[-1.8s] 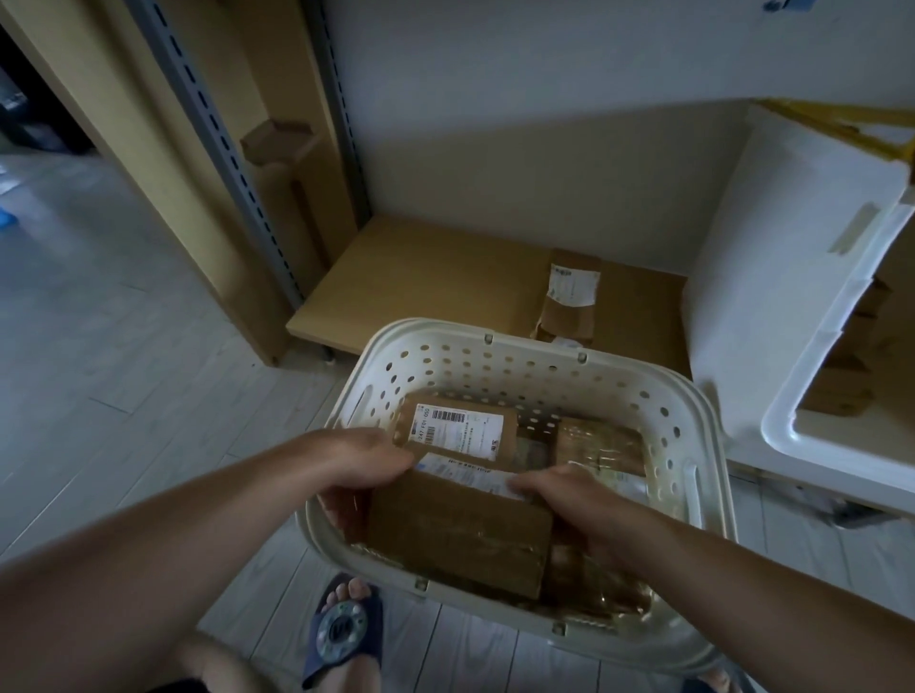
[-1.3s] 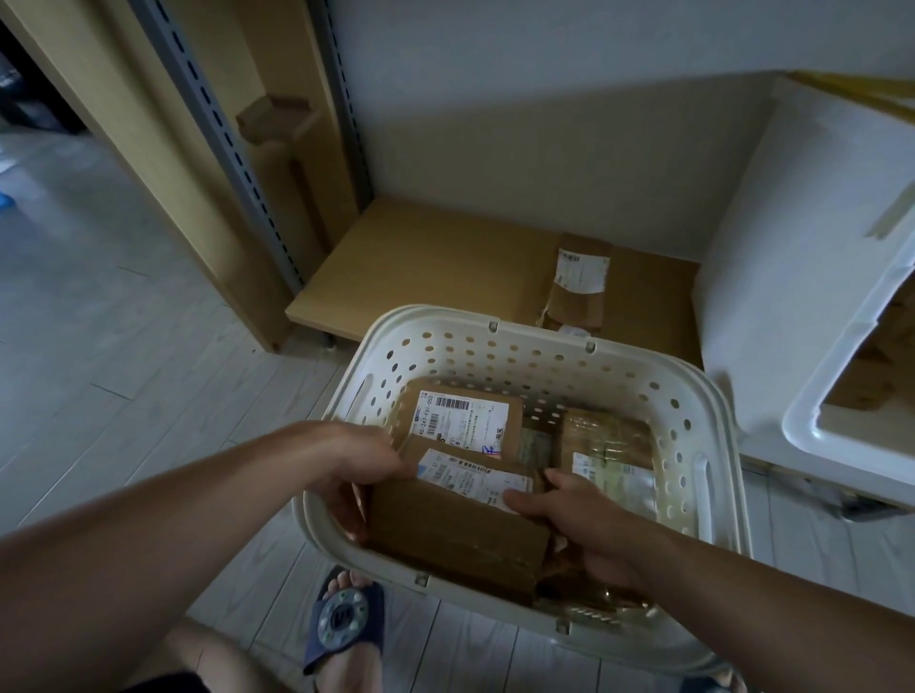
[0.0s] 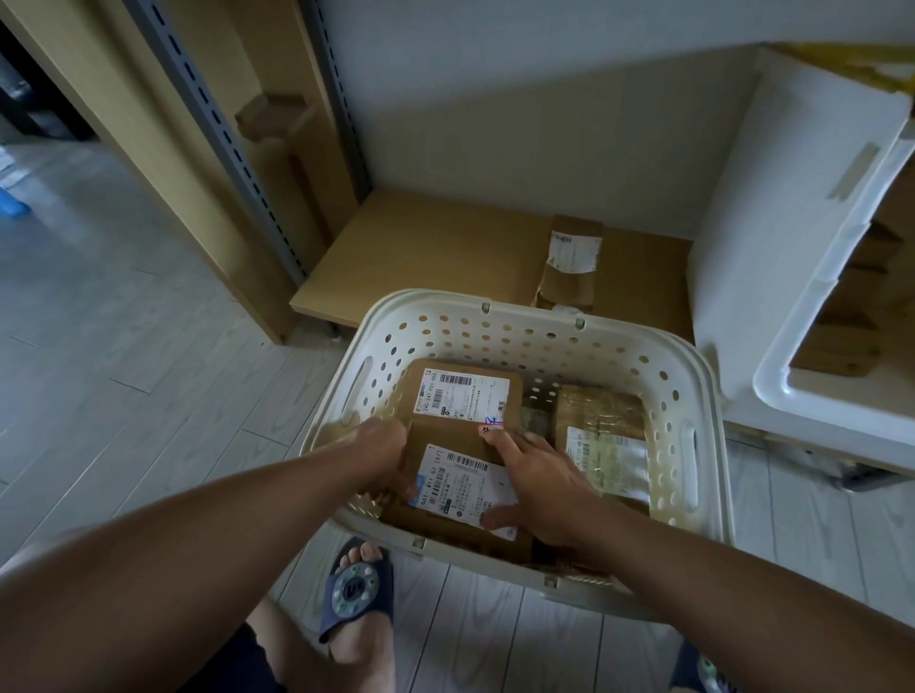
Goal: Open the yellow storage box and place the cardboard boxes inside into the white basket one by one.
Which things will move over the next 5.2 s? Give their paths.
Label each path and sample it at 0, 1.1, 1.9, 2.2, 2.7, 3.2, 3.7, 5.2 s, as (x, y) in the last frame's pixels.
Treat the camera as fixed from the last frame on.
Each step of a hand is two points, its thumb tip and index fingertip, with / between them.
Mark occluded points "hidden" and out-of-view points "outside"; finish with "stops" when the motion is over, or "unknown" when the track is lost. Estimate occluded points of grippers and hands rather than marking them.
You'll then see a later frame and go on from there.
cardboard box with red-and-white tape: (899, 200) (899, 200) (899, 200) (899, 200) (901, 196) outside outside (570, 181)
left hand: (413, 495)/(399, 466) (604, 308)/(627, 208) outside (910, 207)/(878, 163) (903, 158)/(823, 144) outside outside (488, 118)/(479, 151)
right hand: (479, 522)/(485, 425) (650, 344)/(698, 194) outside outside outside outside outside (651, 126)/(640, 120)

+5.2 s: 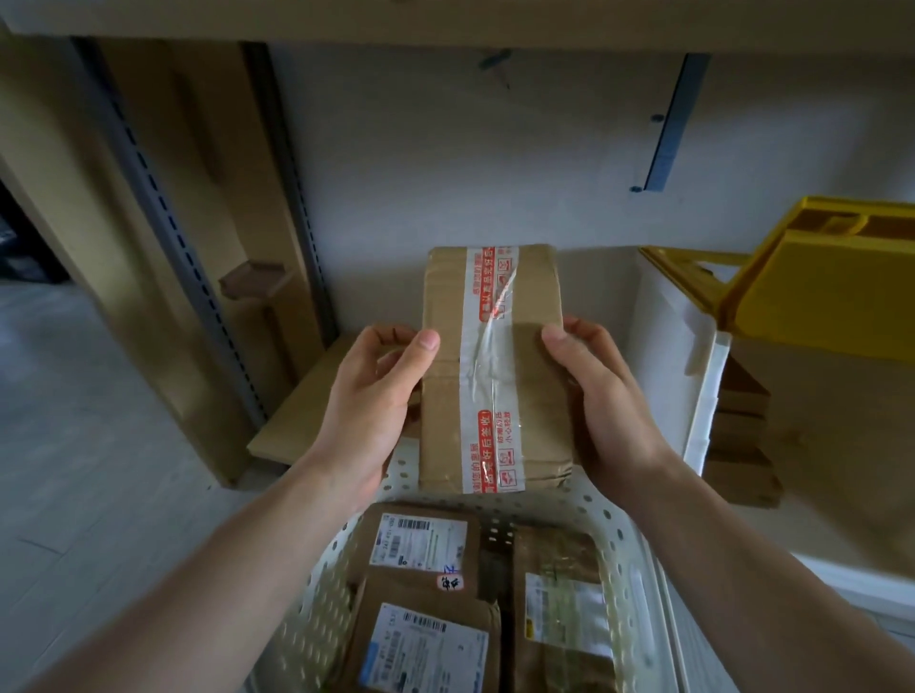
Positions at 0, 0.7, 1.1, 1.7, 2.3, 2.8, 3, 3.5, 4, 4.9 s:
cardboard box with red-and-white tape: (495, 369) (479, 356) (479, 364) (484, 379) (478, 375) (469, 361) (475, 330) (480, 333) (490, 341) (461, 355)
left hand: (429, 335)/(425, 345) (434, 333)/(447, 340) (452, 364)/(468, 353) (466, 380)/(451, 347) (451, 372)/(409, 297) (444, 377)/(376, 277) (436, 359)/(374, 297) (390, 325)/(381, 334) (400, 335)/(394, 335) (370, 356)/(362, 341)
right hand: (547, 335)/(543, 323) (520, 339)/(495, 329) (530, 344)/(515, 323) (540, 363)/(545, 354) (516, 385)/(535, 357) (506, 434)/(518, 324) (547, 384)/(561, 322) (588, 350)/(588, 312) (591, 353)/(595, 316) (552, 358)/(562, 327)

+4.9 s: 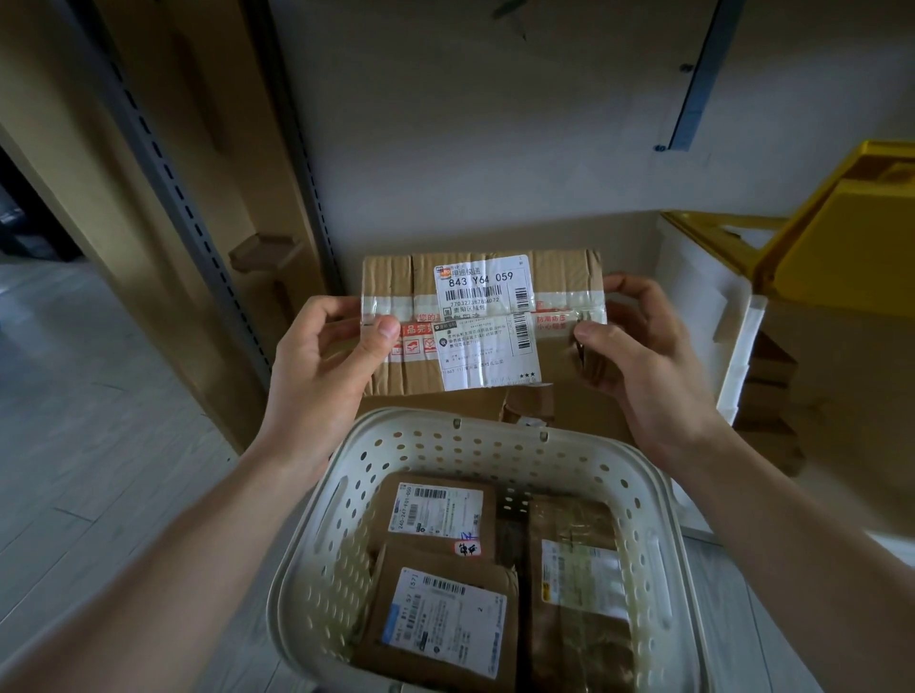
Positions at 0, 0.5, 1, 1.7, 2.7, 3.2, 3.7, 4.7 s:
cardboard box with red-and-white tape: (483, 321) (473, 376) (452, 455) (446, 489) (450, 503) stops
left hand: (390, 323)/(380, 309) (393, 367)/(390, 360) (396, 433)/(384, 453) (413, 521)/(404, 475) (528, 404)/(531, 346) (777, 470)/(785, 405) (893, 471)/(872, 384) (747, 360)/(699, 341)
right hand: (577, 325)/(587, 293) (548, 379)/(563, 358) (509, 453)/(532, 443) (487, 495)/(492, 482) (578, 425)/(581, 342) (779, 472)/(772, 382) outside (786, 384)/(785, 363)

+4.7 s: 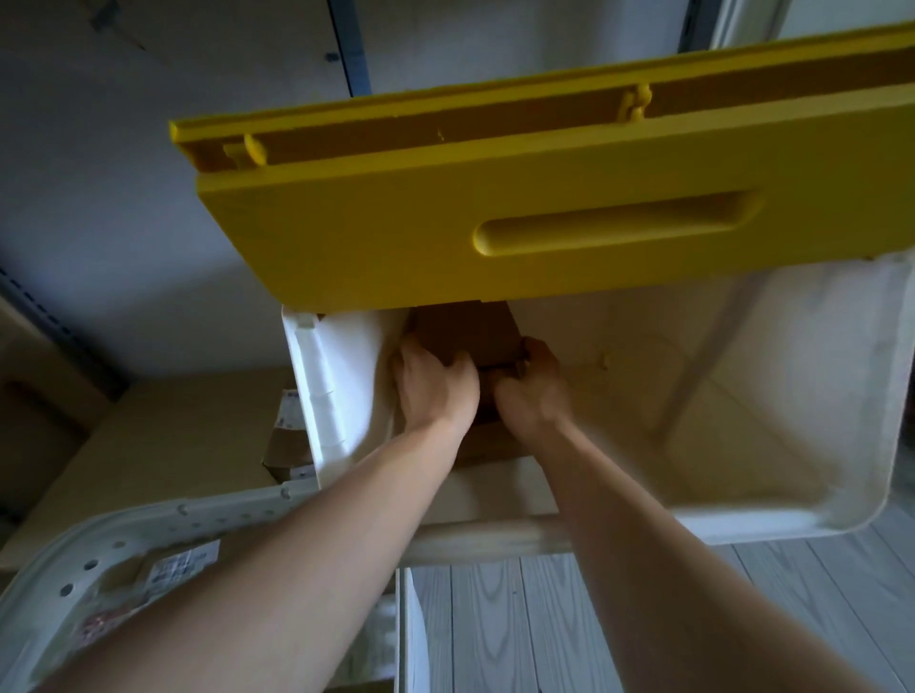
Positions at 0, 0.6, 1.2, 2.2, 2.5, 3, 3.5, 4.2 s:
flat cardboard box with handwriting and label: (465, 344) (516, 357) (457, 503) (8, 454) (14, 450) outside outside outside
left hand: (452, 354)/(418, 342) (467, 358)/(465, 385) (289, 527)/(228, 584) outside outside outside outside outside
right hand: (492, 368)/(501, 344) (573, 348)/(580, 349) (584, 437)/(637, 361) (187, 465)/(200, 430) (177, 405)/(191, 423) (26, 376)/(75, 373) outside outside/(82, 402)

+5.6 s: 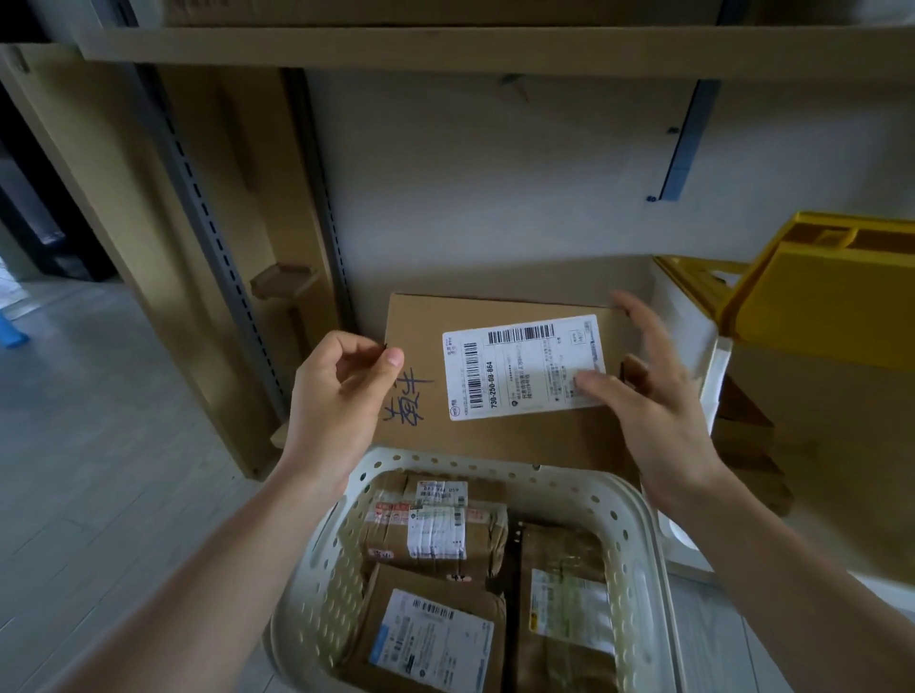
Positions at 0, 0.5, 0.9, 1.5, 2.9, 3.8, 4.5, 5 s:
flat cardboard box with handwriting and label: (503, 380) (482, 360) (512, 386) (499, 368) (562, 584) (612, 607) (538, 620) (538, 620)
left hand: (397, 349)/(389, 351) (432, 370)/(378, 326) (453, 395)/(442, 322) (428, 371)/(417, 324) (618, 567)/(609, 536) (637, 583)/(654, 583) (572, 516)/(568, 496) (685, 524)/(681, 478)
right hand: (577, 370)/(615, 295) (558, 375)/(602, 378) (572, 368)/(593, 374) (567, 385)/(575, 341) (595, 515)/(581, 551) (616, 559)/(620, 533) (624, 562)/(618, 490) (716, 518)/(707, 458)

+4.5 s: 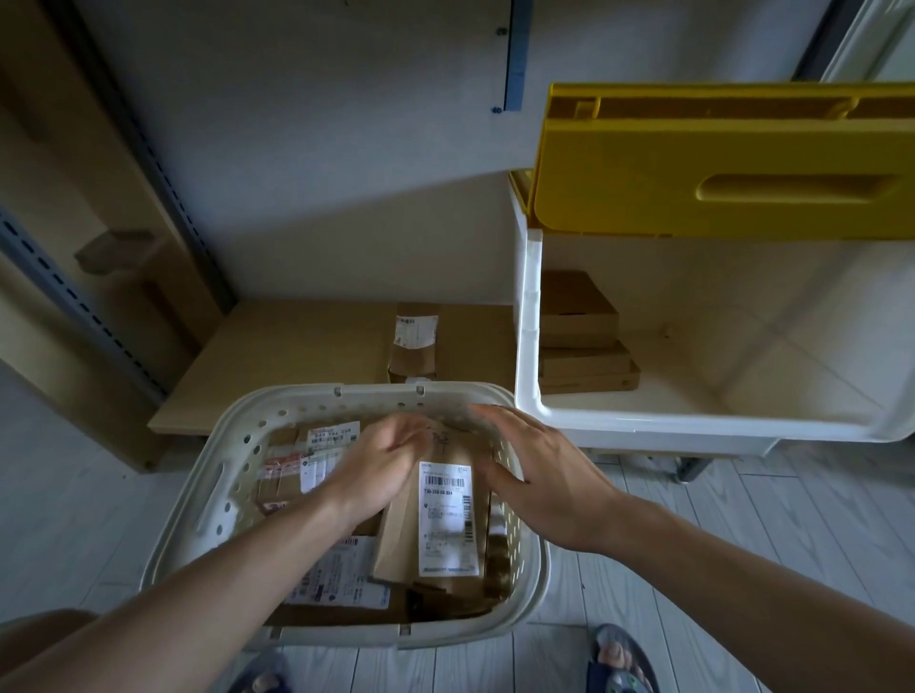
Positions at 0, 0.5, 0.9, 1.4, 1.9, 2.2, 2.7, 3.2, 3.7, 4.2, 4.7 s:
plain flat cardboard box: (578, 310) (578, 310) (578, 310) (578, 310) (591, 293) (594, 293) (612, 306) (667, 329) (628, 412) (434, 378) (341, 326)
left hand: (434, 423)/(436, 408) (498, 400)/(505, 364) (605, 351)/(614, 308) (615, 311)/(612, 285) (578, 309)/(555, 307) (589, 320)/(559, 309) (590, 314)/(561, 287) (610, 310)/(604, 288) (567, 401)/(577, 309) (365, 354)/(373, 322) (276, 339)/(260, 304)
right hand: (475, 451)/(470, 391) (542, 393)/(533, 343) (642, 362)/(636, 310) (677, 341)/(664, 313) (606, 319)/(604, 299) (614, 304)/(610, 312) (641, 293)/(628, 307) (705, 312)/(692, 319) (678, 365)/(653, 353) (490, 347)/(477, 328) (414, 274)/(379, 292)

